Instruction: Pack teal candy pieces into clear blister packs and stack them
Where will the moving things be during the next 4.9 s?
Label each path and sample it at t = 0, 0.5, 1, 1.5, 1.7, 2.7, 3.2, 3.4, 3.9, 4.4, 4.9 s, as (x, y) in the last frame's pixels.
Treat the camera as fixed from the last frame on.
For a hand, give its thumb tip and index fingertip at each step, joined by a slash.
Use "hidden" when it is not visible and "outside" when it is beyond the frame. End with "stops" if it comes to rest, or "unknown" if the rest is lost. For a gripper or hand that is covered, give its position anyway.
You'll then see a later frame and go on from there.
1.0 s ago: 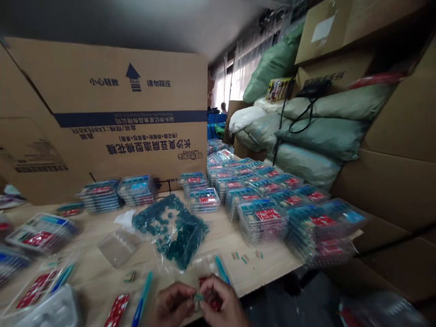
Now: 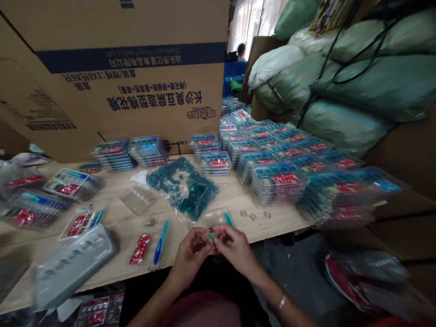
small beige and green eraser: (212, 236) (205, 220) (204, 219) (207, 213) stops
blister pack with red card and blue pen: (219, 223) (221, 240) (218, 235) (221, 231) (217, 229) (219, 225) (218, 224) (219, 226) (222, 231) stops
clear plastic blister tray: (138, 199) (138, 199) (138, 199) (138, 199) (138, 199) (136, 200) (131, 193) (128, 190) (188, 236) (193, 234) (201, 249)
left hand: (210, 246)/(208, 236) (215, 250)/(216, 246) (169, 233)/(169, 227) (158, 235)/(153, 226) (112, 215)/(113, 212) (145, 205)/(142, 198) unknown
right hand: (216, 236)/(210, 230) (211, 217)/(208, 219) (209, 219)/(207, 220) (201, 232)/(199, 228) (207, 232)/(204, 227) (226, 226)/(224, 225) (224, 225)/(221, 225) (225, 225)/(222, 225) (208, 213)/(207, 202) (222, 222)/(218, 215) (213, 242)/(206, 238)

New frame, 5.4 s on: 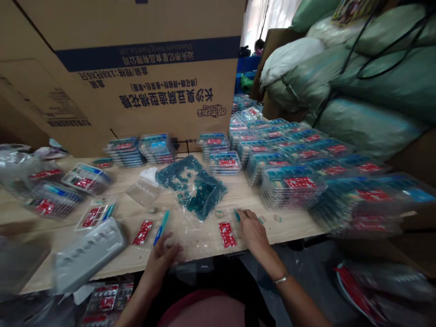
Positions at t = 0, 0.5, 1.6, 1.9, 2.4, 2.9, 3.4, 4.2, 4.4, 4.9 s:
clear plastic blister tray: (189, 243) (192, 247) (200, 243) (199, 246) (200, 247) (197, 247) (198, 248) (195, 249) (191, 250) (190, 251)
teal square candy piece: hidden hidden (182, 222) (192, 230) (193, 233) (185, 233) (185, 232) (195, 241) (191, 242) (182, 243)
left hand: (181, 242)/(173, 233) (179, 247)/(183, 240) (193, 235)/(191, 221) (185, 236)/(188, 226) (189, 238)/(192, 230) (187, 237)/(189, 238) (188, 236)/(191, 230) (188, 242)/(188, 225) (183, 246)/(187, 223) (182, 246)/(187, 224)
right hand: (243, 219)/(234, 213) (231, 222)/(224, 219) (197, 225)/(189, 221) (200, 233)/(195, 227) (200, 236)/(196, 229) (191, 235)/(192, 231) (189, 236)/(190, 231) (204, 240)/(199, 239) (193, 237)/(186, 238) (197, 241)/(194, 245)

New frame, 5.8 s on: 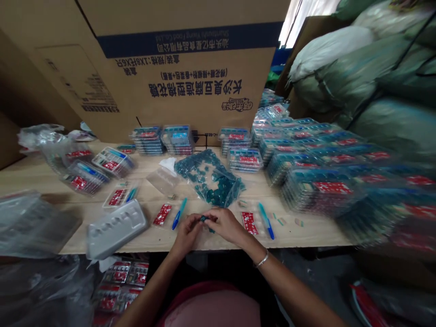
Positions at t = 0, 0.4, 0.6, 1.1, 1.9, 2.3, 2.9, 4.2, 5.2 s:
clear plastic blister tray: (210, 238) (208, 239) (208, 239) (209, 241) (211, 239) (208, 241) (198, 250) (195, 243) (198, 237)
teal square candy piece: (203, 219) (207, 225) (206, 226) (208, 229) (212, 233) (212, 233) hidden hidden hidden
teal square candy piece: hidden hidden hidden (205, 225) (201, 230) (202, 234) hidden hidden hidden
teal square candy piece: hidden hidden hidden hidden hidden (211, 200) (189, 241) (194, 231) (196, 230)
left hand: (203, 222)/(205, 221) (199, 222)/(199, 220) (202, 227)/(202, 222) (201, 228)/(204, 226) (206, 232)/(208, 231) (201, 237)/(202, 217) (190, 244)/(191, 226) (184, 236)/(189, 235) (214, 189)/(218, 191)
right hand: (206, 222)/(200, 220) (207, 229)/(206, 226) (205, 231)/(203, 229) (206, 231)/(203, 232) (215, 192)/(209, 193) (212, 205)/(207, 203) (195, 237)/(193, 237) (197, 233)/(197, 235) (196, 233)/(193, 231)

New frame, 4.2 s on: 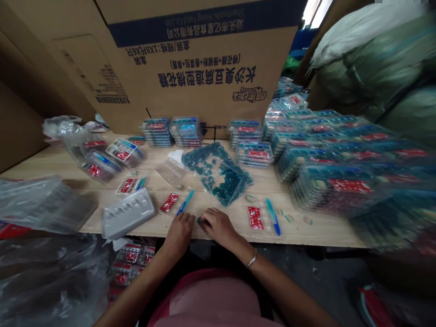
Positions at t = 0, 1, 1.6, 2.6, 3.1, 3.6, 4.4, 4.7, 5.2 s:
teal square candy piece: (200, 221) (202, 219) hidden hidden hidden hidden (189, 222) stops
left hand: (189, 225)/(194, 224) (221, 182)/(225, 183) (200, 223)/(201, 217) (189, 228)/(189, 218) (189, 224)/(194, 219) (187, 224)/(194, 220) (171, 215)/(175, 218) (188, 235)/(190, 239) (190, 226)/(191, 230)
right hand: (202, 223)/(202, 225) (201, 223)/(198, 220) (203, 223)/(199, 220) (194, 223)/(191, 225) (202, 225)/(197, 226) (203, 222)/(200, 222) (207, 221)/(206, 222) (199, 226)/(198, 228) (225, 187)/(222, 192)

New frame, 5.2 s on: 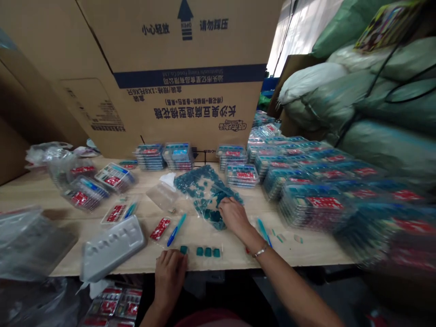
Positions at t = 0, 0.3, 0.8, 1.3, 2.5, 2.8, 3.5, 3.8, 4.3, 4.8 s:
small beige and green eraser: (241, 221) (241, 221) (241, 221) (241, 221) (237, 234) (228, 246) (232, 247) (234, 247) stops
blister pack with red card and blue pen: (258, 233) (258, 233) (258, 233) (258, 233) (253, 248) (246, 249) (252, 243) (252, 240) (254, 246) (254, 246)
clear plastic blister tray: (200, 259) (200, 259) (200, 259) (200, 259) (200, 259) (200, 259) (203, 260) (203, 259) (202, 262) (216, 273)
teal square candy piece: (217, 253) (217, 253) (217, 253) (217, 253) (217, 253) (217, 253) hidden hidden hidden (231, 257)
teal square candy piece: (208, 252) (208, 252) (208, 252) (208, 252) (208, 252) (208, 252) (209, 253) (210, 254) (211, 255) (226, 262)
teal square candy piece: (200, 251) (200, 251) (200, 251) (200, 251) (200, 251) (200, 251) (204, 252) (206, 250) (203, 254) (217, 265)
teal square candy piece: (184, 250) (184, 250) (184, 250) (184, 250) (184, 250) (184, 250) (190, 250) (192, 249) (188, 252) (199, 271)
teal square candy piece: hidden hidden (209, 207) (194, 270) (189, 259) (189, 259) (194, 249) (195, 249) (193, 251) (203, 264)
left hand: (183, 257)/(184, 261) (171, 258)/(171, 263) (185, 277)/(188, 273) (194, 269)/(193, 269) (183, 281)/(188, 278) (182, 280)/(188, 277) (234, 280)/(234, 256) (238, 283)/(239, 256) (175, 284)/(181, 277) (184, 297)/(192, 296)
right hand: (218, 211)/(215, 215) (211, 206)/(209, 210) (210, 212)/(207, 212) (196, 275)/(193, 269) (246, 267)/(241, 252) (256, 274)/(240, 261) (235, 248)/(233, 252) (238, 258)/(231, 251) (225, 279)/(209, 266) (239, 288)/(233, 275)

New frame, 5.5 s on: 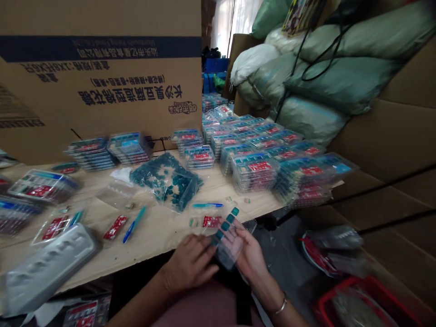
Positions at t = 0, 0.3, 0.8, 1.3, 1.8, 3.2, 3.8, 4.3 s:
blister pack with red card and blue pen: (207, 216) (206, 226) (200, 231) (199, 230) (192, 150) (200, 154) stops
blister pack with red card and blue pen: (124, 224) (124, 224) (124, 224) (124, 224) (124, 224) (148, 228) (141, 223) (141, 223)
clear plastic blister tray: (230, 237) (239, 232) (198, 229) (198, 231) (191, 148) (200, 153) stops
teal square candy piece: (215, 242) (228, 244) (184, 224) (185, 226) hidden hidden hidden hidden
teal square candy piece: (220, 234) (231, 234) hidden hidden hidden hidden hidden hidden
left hand: (215, 263)/(217, 247) (197, 257)/(200, 236) (184, 249)/(181, 233) (186, 253)/(188, 241) (159, 254)/(161, 245) (128, 200)/(124, 197) (127, 197)/(121, 195) (127, 195)/(122, 192)
right hand: (237, 230)/(228, 215) (244, 221)/(234, 212) (195, 243)/(191, 219) (202, 244)/(191, 223) (196, 160)/(190, 150) (156, 232)/(150, 229) unknown

